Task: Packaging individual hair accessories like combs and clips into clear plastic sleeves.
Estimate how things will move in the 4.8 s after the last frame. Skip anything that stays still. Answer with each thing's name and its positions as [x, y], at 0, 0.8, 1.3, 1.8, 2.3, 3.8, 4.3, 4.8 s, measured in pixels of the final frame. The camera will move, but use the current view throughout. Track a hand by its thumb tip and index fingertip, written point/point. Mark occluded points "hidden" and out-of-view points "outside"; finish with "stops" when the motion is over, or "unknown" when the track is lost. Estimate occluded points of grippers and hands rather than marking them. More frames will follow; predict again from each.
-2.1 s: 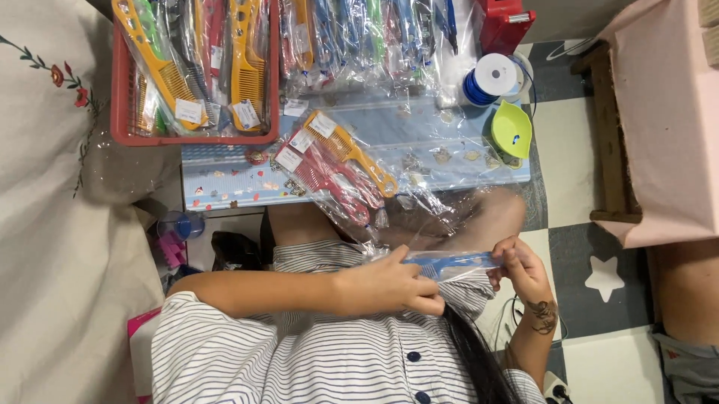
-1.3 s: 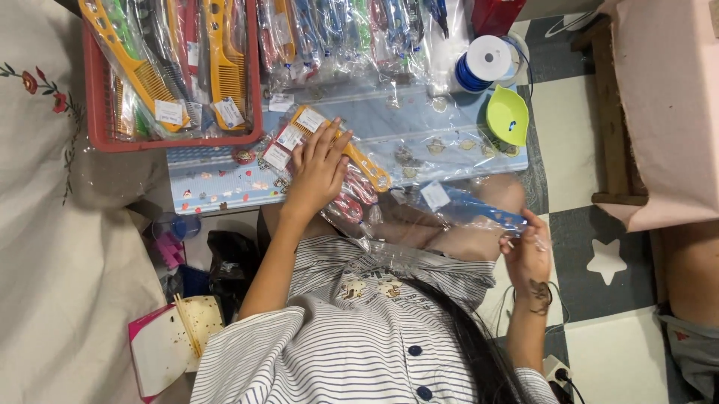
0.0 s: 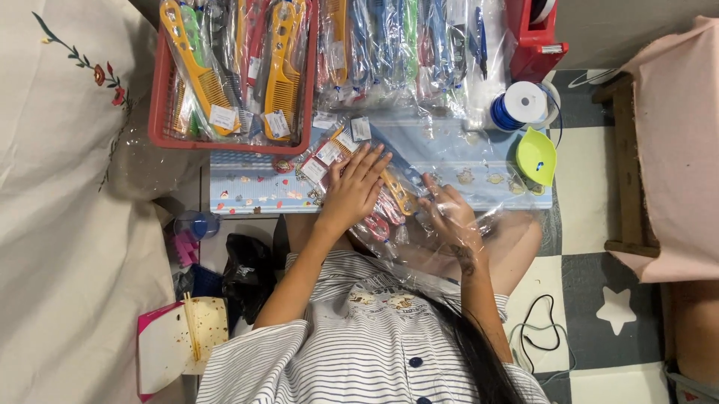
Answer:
blue comb in clear sleeve: [395, 165] [378, 189] [370, 183] stops
large clear plastic bag of combs: [388, 196] [375, 208] stops
left hand: [382, 182]/[392, 156] [355, 185]/[355, 158] stops
right hand: [423, 202]/[426, 180] [400, 222]/[400, 203] [433, 227]/[434, 210] [496, 157]/[496, 134] [408, 98]/[411, 102] unknown

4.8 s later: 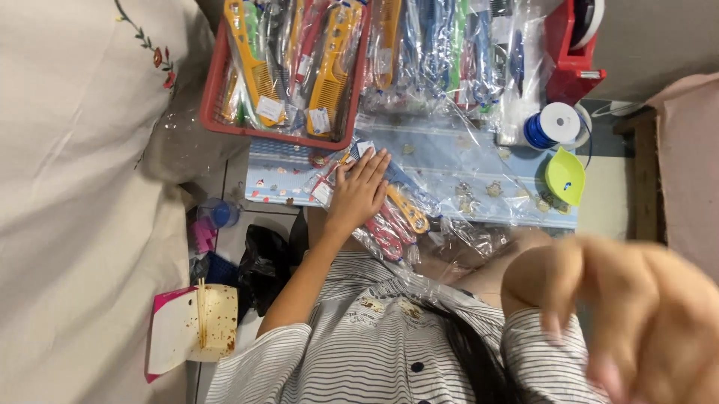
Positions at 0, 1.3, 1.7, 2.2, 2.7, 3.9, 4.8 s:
yellow comb in clear sleeve: [333, 70] [329, 74] [346, 95] [379, 105] [542, 293] [417, 174] [401, 163]
right hand: [675, 341]/[605, 343] [354, 26]/outside [391, 78]/[381, 45] [436, 103]/[422, 81] [558, 328]/[564, 315] [450, 220]/[456, 189] [429, 219]/[426, 192]

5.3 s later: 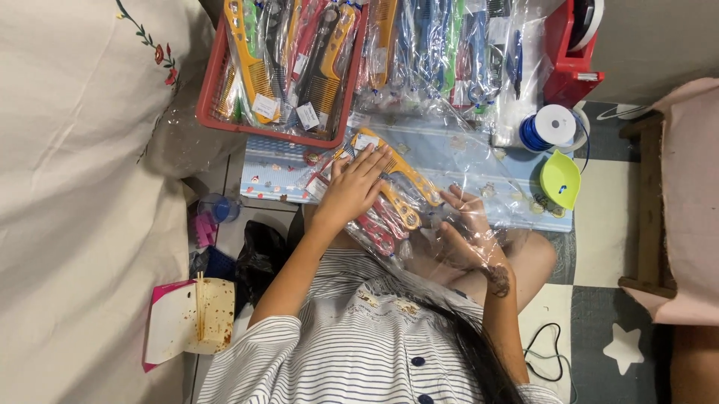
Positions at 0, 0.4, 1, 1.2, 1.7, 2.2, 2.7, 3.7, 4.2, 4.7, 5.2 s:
yellow comb in clear sleeve: [249, 63] [249, 63] [248, 57] [259, 59] [504, 230] [542, 304] [530, 263] [451, 190] [430, 161] [409, 156] [406, 166]
left hand: [382, 183]/[391, 155] [279, 120]/[278, 90] [251, 71]/[239, 32] [251, 56]/[242, 18] [464, 239]/[486, 203] [466, 237]/[481, 223] [407, 197]/[418, 172] [411, 199]/[424, 174] [412, 200]/[424, 176] [411, 201]/[425, 177] [398, 183]/[407, 158]
right hand: [439, 224]/[441, 193] [501, 238]/[492, 225] [518, 257]/[511, 246] [535, 263]/[530, 246] [469, 303]/[473, 262] [633, 323]/[623, 313] [589, 295]/[584, 288] [496, 235]/[505, 225] [465, 205]/[480, 198] [440, 201]/[447, 197] [438, 215]/[443, 209]

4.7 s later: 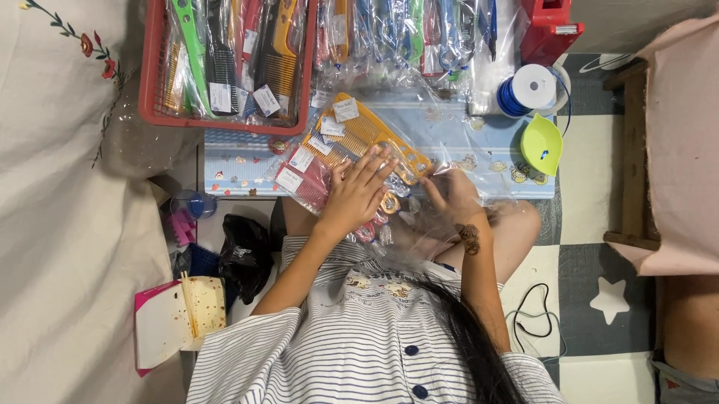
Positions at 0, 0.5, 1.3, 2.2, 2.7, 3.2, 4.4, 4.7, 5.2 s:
black comb in clear sleeve: [270, 58] [270, 58] [270, 58] [270, 58] [268, 54] [303, 32] [501, 248] [476, 214] [428, 162]
left hand: [386, 187]/[398, 160] [371, 168]/[378, 140] [368, 163]/[375, 134] [268, 66]/[258, 35] [270, 56]/[252, 16] [287, 32]/[290, 21] [387, 176]/[391, 153] stops
right hand: [418, 181]/[425, 175] [417, 195]/[423, 188] [453, 224]/[459, 215] [489, 239]/[486, 232] [490, 241]/[487, 233] [503, 246]/[500, 236] [566, 261]/[552, 257] [537, 238]/[523, 234] [468, 213]/[475, 199]

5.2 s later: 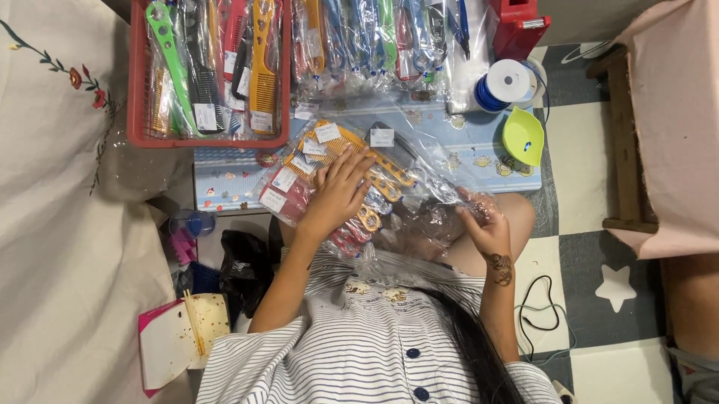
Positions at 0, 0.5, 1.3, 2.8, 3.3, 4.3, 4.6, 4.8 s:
black comb in clear sleeve: [413, 164] [373, 145] [360, 139] stops
yellow comb in clear sleeve: [262, 68] [262, 68] [262, 68] [293, 71] [473, 293] [452, 202] [435, 177] [421, 160]
left hand: [370, 183]/[376, 158] [371, 185]/[378, 158] [312, 145]/[312, 116] [292, 89]/[279, 65] [448, 275]/[464, 260] [384, 176]/[391, 145] stops
right hand: [457, 211]/[463, 197] [414, 193]/[426, 185] [435, 200]/[437, 179] [560, 246]/[565, 233] [534, 308]/[523, 286] [498, 236]/[500, 218] [464, 234]/[476, 205] [453, 219]/[462, 190]

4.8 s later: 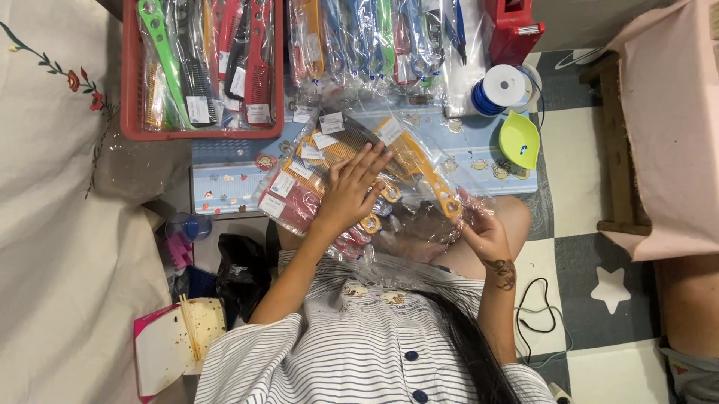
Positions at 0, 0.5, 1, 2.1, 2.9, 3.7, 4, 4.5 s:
yellow comb in clear sleeve: [419, 165] [396, 137] [387, 139] [363, 135] [353, 134] stops
left hand: [383, 183]/[392, 154] [385, 182]/[394, 153] [387, 197]/[391, 166] [349, 180]/[339, 145] [344, 172]/[338, 139] stops
right hand: [452, 223]/[460, 195] [434, 183]/[433, 164] [431, 172]/[428, 146] [398, 170]/[390, 144] [386, 155]/[375, 145] [400, 157]/[397, 141] [398, 155]/[397, 141] [403, 167]/[393, 148]

